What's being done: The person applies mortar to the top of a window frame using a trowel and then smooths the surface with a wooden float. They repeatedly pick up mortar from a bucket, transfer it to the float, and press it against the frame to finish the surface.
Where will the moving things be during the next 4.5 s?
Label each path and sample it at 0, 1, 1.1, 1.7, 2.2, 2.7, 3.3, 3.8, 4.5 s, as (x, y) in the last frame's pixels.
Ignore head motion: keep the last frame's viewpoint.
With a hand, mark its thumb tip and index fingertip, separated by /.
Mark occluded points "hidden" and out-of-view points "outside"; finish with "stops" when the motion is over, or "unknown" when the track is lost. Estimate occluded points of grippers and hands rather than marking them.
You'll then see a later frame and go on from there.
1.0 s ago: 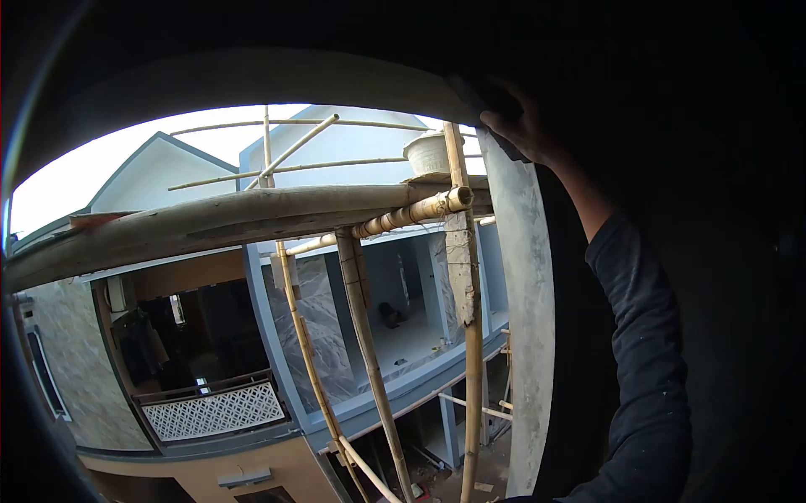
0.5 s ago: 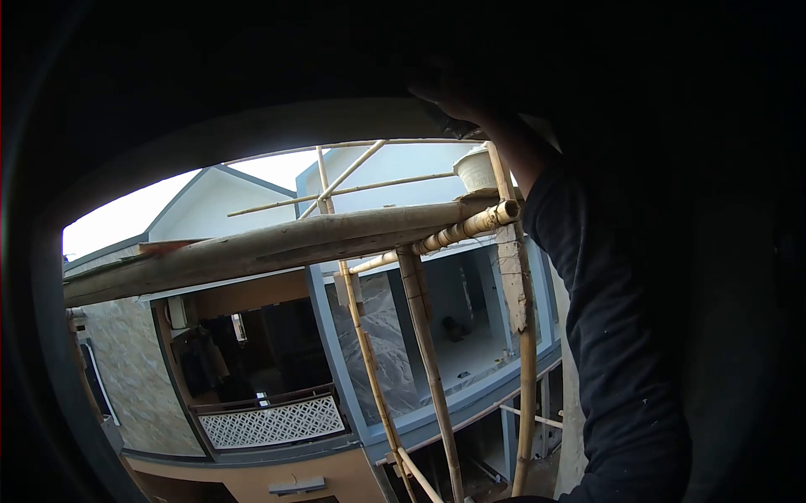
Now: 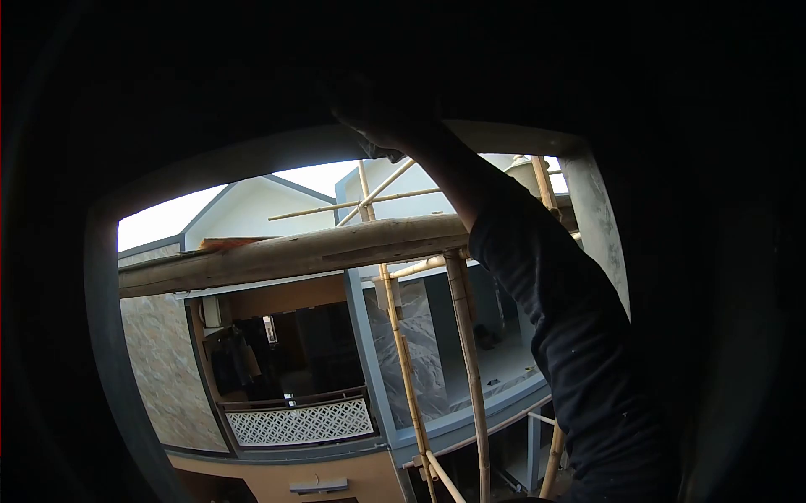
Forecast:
dark rectangular plastering float: (369, 126) (343, 141) (425, 131) (346, 138) (238, 156) (230, 159) (111, 199) (160, 172) (216, 145)
left hand: (204, 492)/(165, 492) (156, 467)/(120, 461) (155, 466)/(118, 462) (152, 468)/(120, 462) (157, 471)/(122, 462) (161, 469)/(126, 463) (157, 469)/(120, 459) (166, 474)/(129, 463) (152, 465)/(114, 450)
right hand: (306, 108)/(329, 73) (328, 109)/(349, 78) (389, 108)/(412, 77) (313, 114)/(335, 76) (215, 137)/(237, 100) (199, 137)/(226, 94) (91, 186)/(103, 146) (137, 154)/(151, 114) (190, 125)/(200, 85)

